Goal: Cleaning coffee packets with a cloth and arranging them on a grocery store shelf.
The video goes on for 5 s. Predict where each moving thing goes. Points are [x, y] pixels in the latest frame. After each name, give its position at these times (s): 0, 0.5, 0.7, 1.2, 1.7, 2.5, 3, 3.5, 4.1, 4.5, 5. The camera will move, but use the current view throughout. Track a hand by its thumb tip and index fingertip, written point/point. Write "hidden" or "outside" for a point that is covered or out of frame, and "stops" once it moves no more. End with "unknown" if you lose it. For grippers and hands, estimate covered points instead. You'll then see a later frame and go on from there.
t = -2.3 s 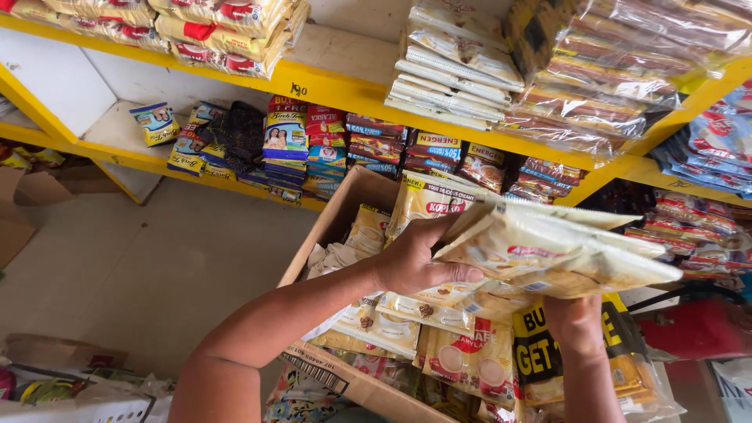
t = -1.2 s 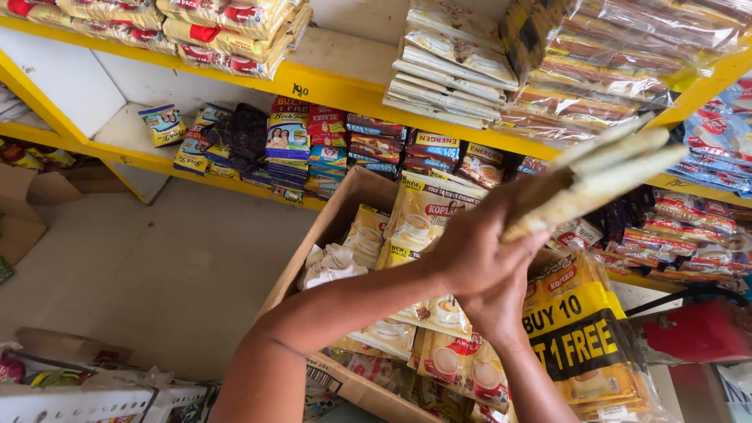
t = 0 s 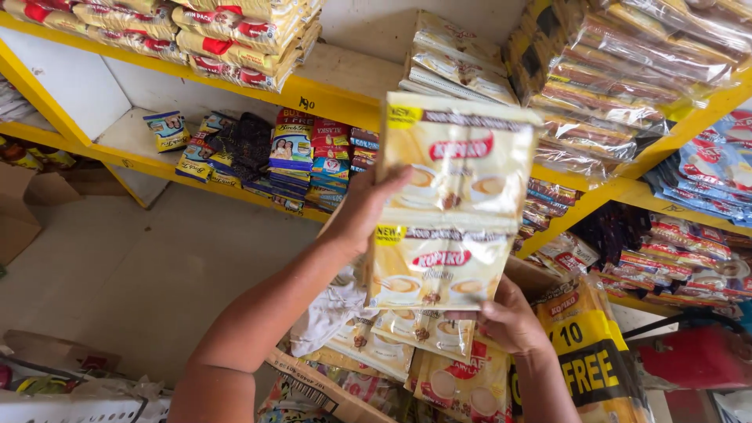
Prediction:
bundle of cream Kopiko coffee packets: [447, 214] [411, 154] [422, 177] outside [465, 38] [474, 32] [466, 48] [466, 48] hidden hidden hidden
white cloth: [327, 311] [327, 311] [327, 311] [327, 311] [327, 311] [327, 311] [327, 311] [327, 311] [331, 318] [350, 320] [456, 262]
cream Kopiko coffee packet strip: [429, 323] [429, 323] [429, 323] [429, 323] [429, 323] [429, 323] [429, 323] [429, 323] [429, 323] [445, 287] [451, 286]
left hand: [407, 179]/[413, 178] [348, 113]/[358, 114] [372, 174]/[382, 130] outside outside/[432, 1] [447, 15]/outside [423, 32]/[386, 9] [412, 154]/[411, 150] [363, 325]/[362, 284] [353, 306]/[372, 293] [433, 247]/[456, 248]
right hand: [486, 305]/[471, 271] [466, 252]/[464, 226] [482, 257]/[469, 240] [469, 248]/[465, 211] [383, 315]/[380, 280] [384, 313]/[376, 277] [408, 301]/[401, 268] [425, 302]/[420, 274] [505, 314]/[499, 308] [483, 324]/[488, 311] [465, 338]/[479, 315]

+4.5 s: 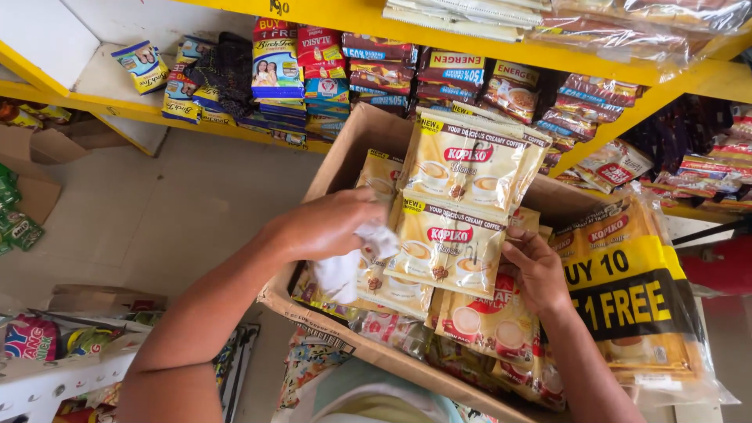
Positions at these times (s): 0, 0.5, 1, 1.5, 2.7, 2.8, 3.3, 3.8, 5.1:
white cloth: [350, 261] [466, 184] [425, 205] [426, 205] [469, 244] [468, 245] [456, 228] [394, 209] [462, 181]
cream Kopiko coffee packet strip: [458, 211] [466, 210] [464, 209] [460, 206] [459, 217] [458, 219] [447, 206] [464, 197] [436, 204]
left hand: [358, 243]/[377, 227] [443, 168]/[470, 166] [446, 174]/[447, 156] [495, 229]/[507, 235] [484, 256]/[511, 241] [484, 254]/[509, 240] [493, 219]/[505, 207] [436, 185]/[443, 165] [461, 215]/[481, 219]
right hand: [504, 245]/[509, 231] [484, 261]/[499, 236] [484, 260]/[512, 233] [479, 275]/[491, 259] [490, 271]/[525, 219] [488, 273]/[521, 221] [488, 267]/[501, 235] [528, 240]/[530, 233] [484, 267]/[482, 259]

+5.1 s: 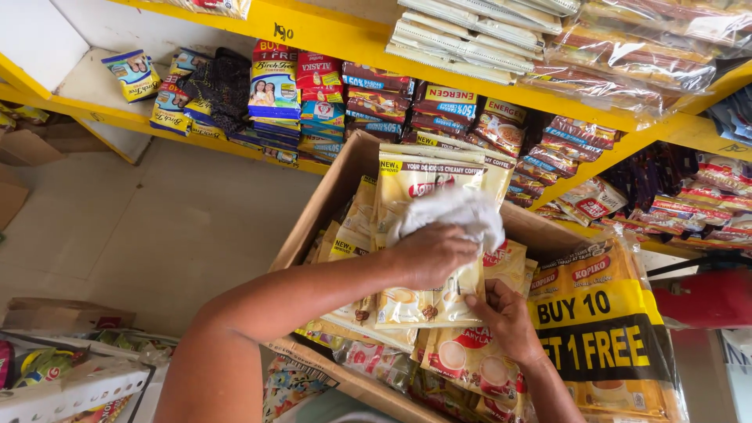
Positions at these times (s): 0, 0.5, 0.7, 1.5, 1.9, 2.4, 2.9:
white cloth: [452, 214] [397, 164] [414, 212] [380, 225] [367, 187] [356, 203] [371, 195]
cream Kopiko coffee packet strip: [430, 241] [413, 231] [413, 235] [410, 237] [411, 234] [412, 239] [421, 227]
left hand: [451, 248]/[470, 253] [416, 203]/[425, 191] [434, 242]/[451, 248] [392, 180]/[393, 173] [368, 132]/[372, 116] [377, 183]/[371, 149] [390, 144]/[394, 131]
right hand: [470, 301]/[468, 292] [466, 303]/[462, 296] [462, 302]/[464, 300] [461, 307]/[462, 297] [461, 307]/[465, 304] [462, 309]/[468, 312] [462, 306]/[465, 306]

